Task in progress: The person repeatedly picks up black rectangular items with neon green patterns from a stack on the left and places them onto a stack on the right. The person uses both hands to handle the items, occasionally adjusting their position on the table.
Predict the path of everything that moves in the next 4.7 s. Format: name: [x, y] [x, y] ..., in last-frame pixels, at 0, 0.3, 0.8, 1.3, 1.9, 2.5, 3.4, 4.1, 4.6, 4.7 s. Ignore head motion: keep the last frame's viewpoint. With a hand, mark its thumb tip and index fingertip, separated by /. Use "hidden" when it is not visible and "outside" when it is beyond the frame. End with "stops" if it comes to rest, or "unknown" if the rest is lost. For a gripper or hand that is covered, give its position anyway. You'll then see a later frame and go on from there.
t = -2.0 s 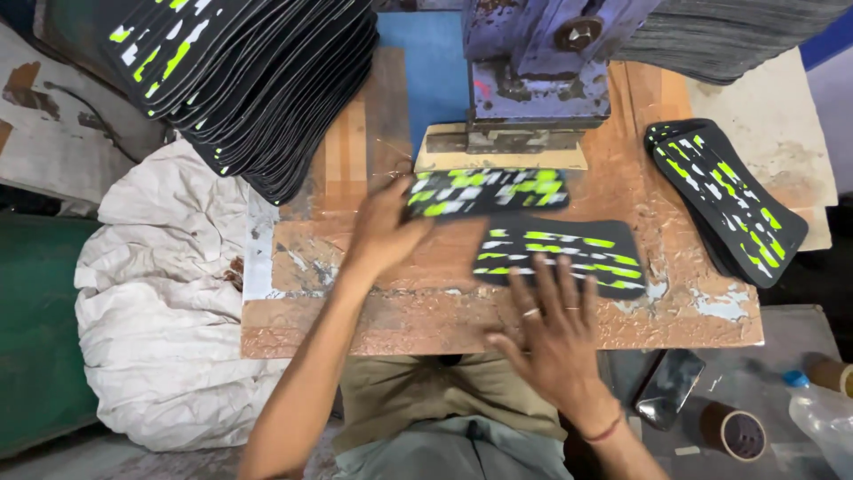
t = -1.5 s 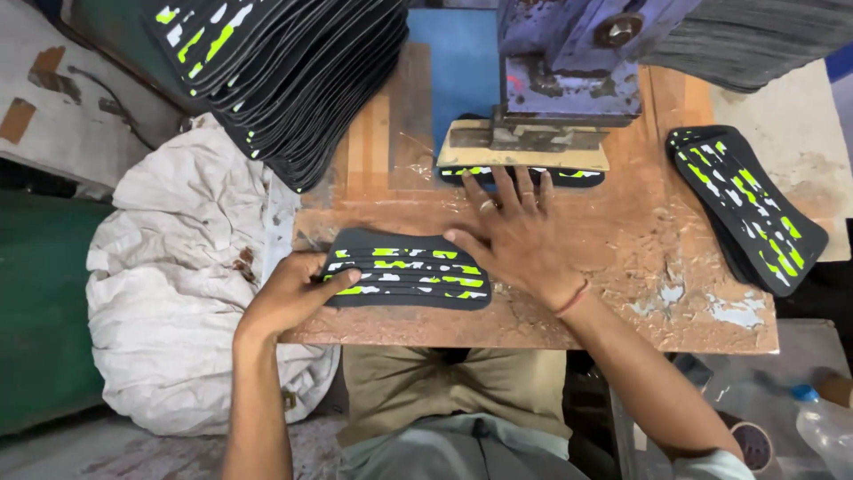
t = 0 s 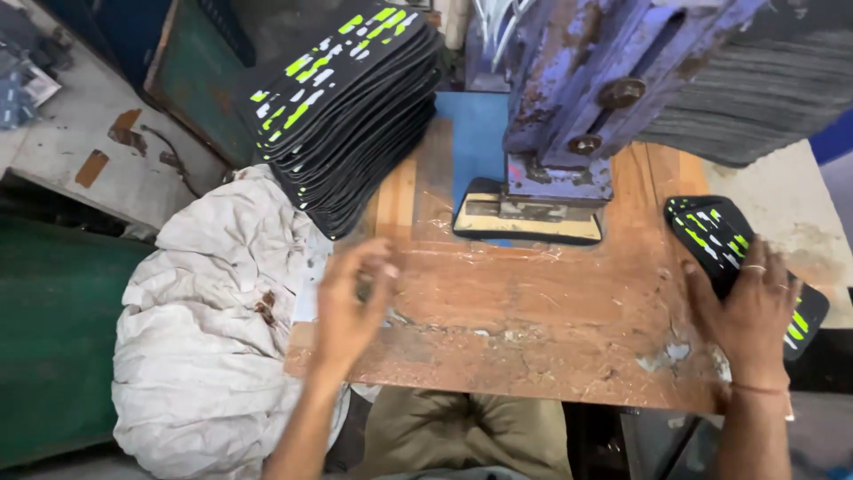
black pad with neon green pattern: [528, 224] [528, 224] [528, 224] [466, 286] [433, 326] [429, 314] [323, 113] stops
black pad with neon green pattern: [746, 271] [641, 323] [593, 309] [627, 302] [531, 226] [530, 227] [530, 227] [535, 215] [416, 324] [423, 318]
black pad with neon green pattern: hidden [747, 262] [747, 262] [747, 262] [747, 262] [747, 262] [572, 298] [576, 287] [571, 232] [529, 226]
left hand: [379, 269]/[378, 244] [422, 282]/[416, 252] [469, 233]/[449, 191] [400, 306]/[405, 265] [387, 326]/[383, 326] [372, 328]/[371, 327] [430, 292]/[423, 258] [472, 227]/[457, 182] [367, 336]/[362, 337] [375, 328]/[369, 333]
right hand: [689, 276]/[733, 246] [613, 326]/[632, 286] [548, 333]/[567, 293] [542, 356]/[579, 301] [465, 286]/[484, 232] [510, 358]/[521, 310] [524, 344]/[534, 303] [520, 337]/[534, 295] [503, 287]/[528, 233] [475, 288]/[493, 233]

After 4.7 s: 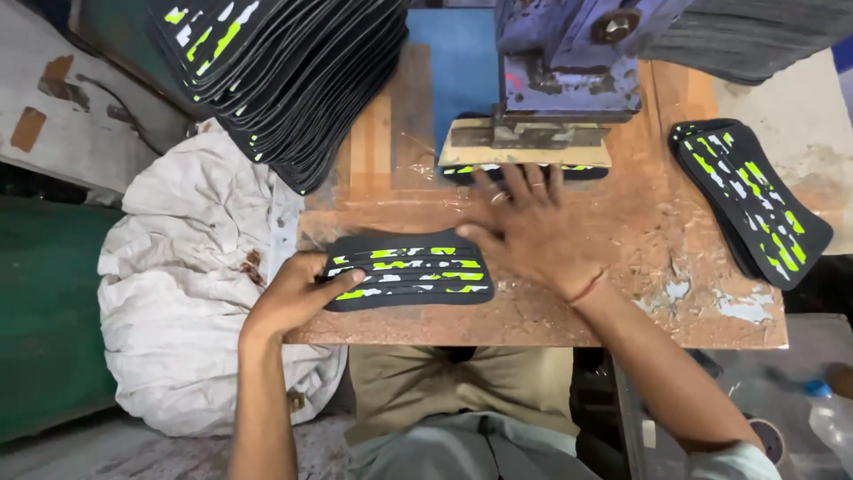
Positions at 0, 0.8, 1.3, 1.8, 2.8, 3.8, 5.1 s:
black pad with neon green pattern: [409, 269] [407, 270] outside outside outside outside hidden
black pad with neon green pattern: [525, 163] [524, 160] [524, 160] [524, 160] [533, 153] [411, 267] outside
black pad with neon green pattern: [753, 200] [753, 200] [732, 202] [580, 241] [585, 242] [525, 171] [524, 162]
left hand: [358, 282]/[353, 286] [354, 284]/[354, 280] outside [418, 241]/[407, 205] [459, 176]/[443, 133] [360, 276]/[356, 279] [250, 144]/[199, 92]
right hand: [464, 235]/[483, 173] [498, 311]/[507, 259] [655, 212]/[700, 191] [527, 282]/[541, 243] [510, 314]/[532, 257] [446, 236]/[466, 177] [638, 246]/[676, 208]

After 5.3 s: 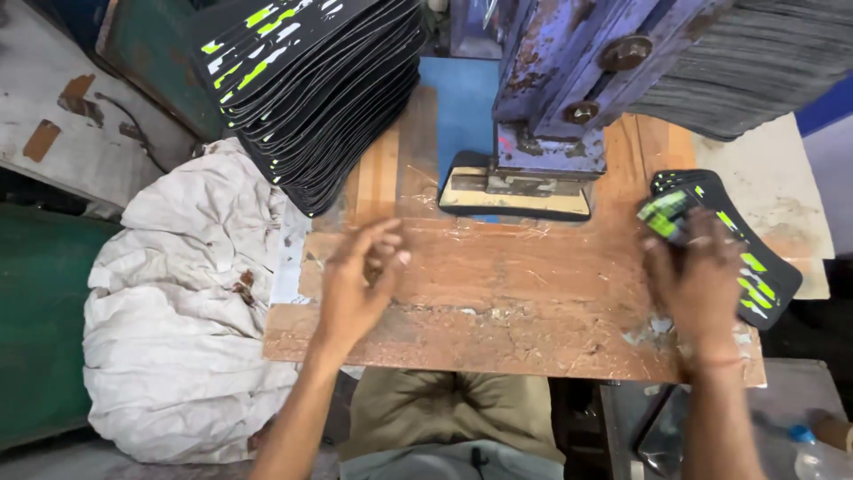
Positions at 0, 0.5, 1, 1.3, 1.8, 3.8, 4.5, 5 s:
black pad with neon green pattern: [514, 200] [514, 200] [520, 195] [441, 265] [406, 287] [266, 57] stops
black pad with neon green pattern: [713, 253] [588, 282] [586, 283] [608, 285] [515, 202] [524, 194] [521, 187] [401, 293]
black pad with neon green pattern: hidden [724, 242] [724, 242] [724, 242] [724, 242] [712, 236] [580, 268] [518, 203]
left hand: [397, 251]/[390, 219] [413, 251]/[395, 213] [456, 208]/[448, 178] [380, 293]/[386, 257] [359, 296]/[355, 300] [359, 189]/[339, 149] [454, 210]/[454, 183] [353, 307]/[343, 310]
right hand: [644, 247]/[682, 223] [518, 318]/[541, 273] [518, 331]/[539, 283] [533, 344]/[562, 286] [441, 261]/[458, 205] [684, 261]/[725, 232] [511, 336]/[530, 284] [458, 262]/[476, 208]

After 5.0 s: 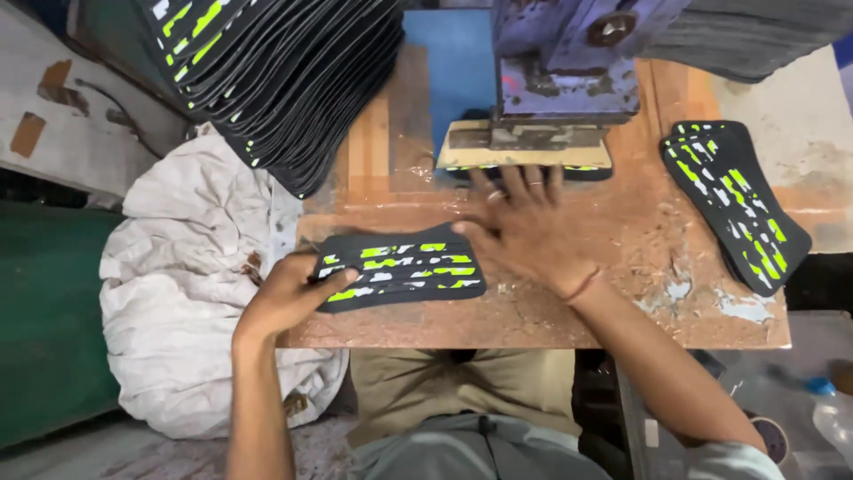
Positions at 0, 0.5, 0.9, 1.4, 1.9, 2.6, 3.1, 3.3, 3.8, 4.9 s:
black pad with neon green pattern: [400, 267] [398, 262] [366, 215] outside outside outside outside outside outside hidden
black pad with neon green pattern: [528, 163] [525, 159] [525, 159] [525, 159] [525, 159] [530, 150] [420, 262] [404, 274] [406, 269] outside
black pad with neon green pattern: [737, 204] [737, 204] [737, 204] [737, 204] [636, 258] [583, 243] [629, 210] [522, 168] [518, 161] [518, 161]
black pad with neon green pattern: hidden hidden hidden hidden [732, 211] [732, 211] [732, 211] [732, 211] [732, 211] [643, 247]
left hand: [350, 280]/[341, 283] [350, 283]/[350, 277] [308, 237]/[297, 224] [242, 121]/[194, 87] [415, 239]/[405, 208] [459, 165]/[451, 123] [352, 289]/[355, 262] [355, 287]/[352, 282] [359, 287]/[361, 276] [327, 191]/[319, 173]
right hand: [461, 230]/[480, 169] [480, 300]/[492, 239] [495, 309]/[504, 257] [663, 231]/[699, 197] [626, 278]/[638, 254] [538, 288]/[553, 245] [536, 265]/[581, 204] [461, 233]/[482, 172] [482, 301]/[493, 242] [635, 273]/[649, 251]

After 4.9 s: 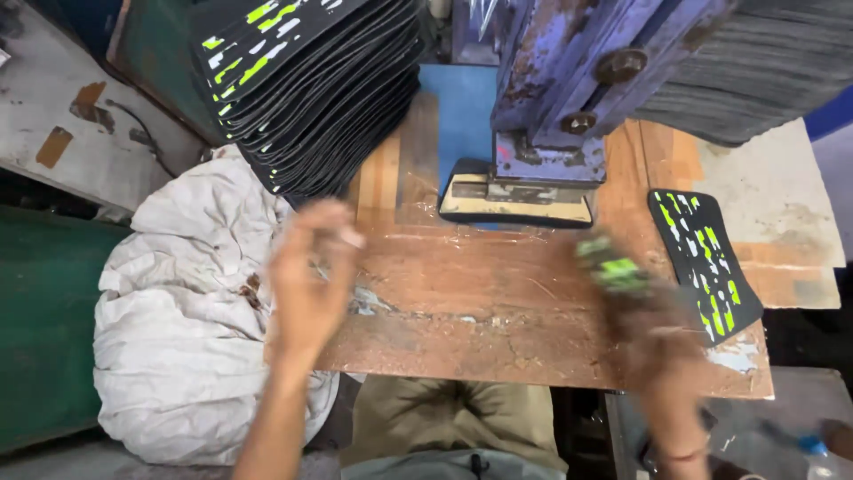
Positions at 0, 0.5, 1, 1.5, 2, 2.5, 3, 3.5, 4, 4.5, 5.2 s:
black pad with neon green pattern: [516, 207] [516, 207] [528, 201] [396, 328] [403, 320] [392, 288] [280, 54] stops
black pad with neon green pattern: [633, 293] [569, 288] [575, 286] [536, 222] [519, 215] [519, 215] [519, 215] [519, 215] [523, 202] [405, 312] [410, 316]
black pad with neon green pattern: [704, 264] [704, 264] [704, 264] [704, 264] [704, 264] [704, 264] [718, 252] [570, 301] [571, 291] [620, 263] [518, 214]
left hand: [342, 231]/[338, 215] [416, 264]/[404, 224] [463, 214]/[452, 173] [351, 333]/[354, 321] [357, 332]/[364, 304] [333, 294]/[327, 290] [238, 110]/[179, 64] [418, 279]/[414, 257] [456, 217]/[436, 173] [345, 338]/[351, 307] [359, 329]/[359, 323]
right hand: [627, 318]/[640, 298] [541, 322]/[554, 295] [522, 334]/[543, 291] [480, 274]/[509, 216] [474, 319]/[487, 264] [494, 343]/[502, 298] [710, 271]/[719, 267] [548, 326]/[561, 309] [547, 315]/[561, 299] [532, 317]/[569, 261] [480, 329]/[490, 272]

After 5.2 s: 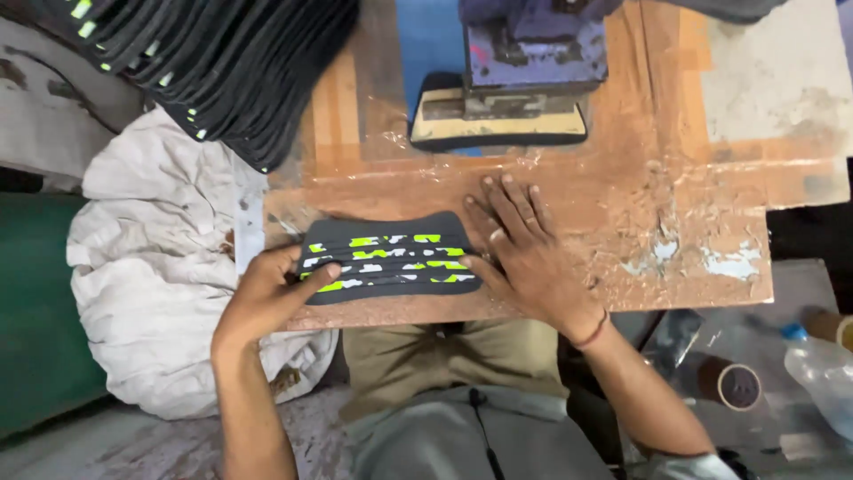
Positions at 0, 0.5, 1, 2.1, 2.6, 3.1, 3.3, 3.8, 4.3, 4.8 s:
black pad with neon green pattern: [389, 257] [369, 248] outside outside outside hidden hidden hidden hidden hidden
black pad with neon green pattern: [498, 128] [498, 128] [498, 128] [499, 126] [411, 216] outside outside stops
left hand: [338, 276]/[338, 270] [306, 255]/[304, 238] [36, 10]/outside [424, 140]/[394, 100] [372, 272]/[368, 228] outside outside [533, 206]/[522, 149] outside outside
right hand: [466, 262]/[471, 200] [482, 278]/[486, 230] [487, 274]/[491, 229] [485, 274]/[489, 230] [486, 275]/[490, 237] [477, 266]/[482, 234] [475, 266]/[480, 235] [758, 104]/[784, 69] outside outside

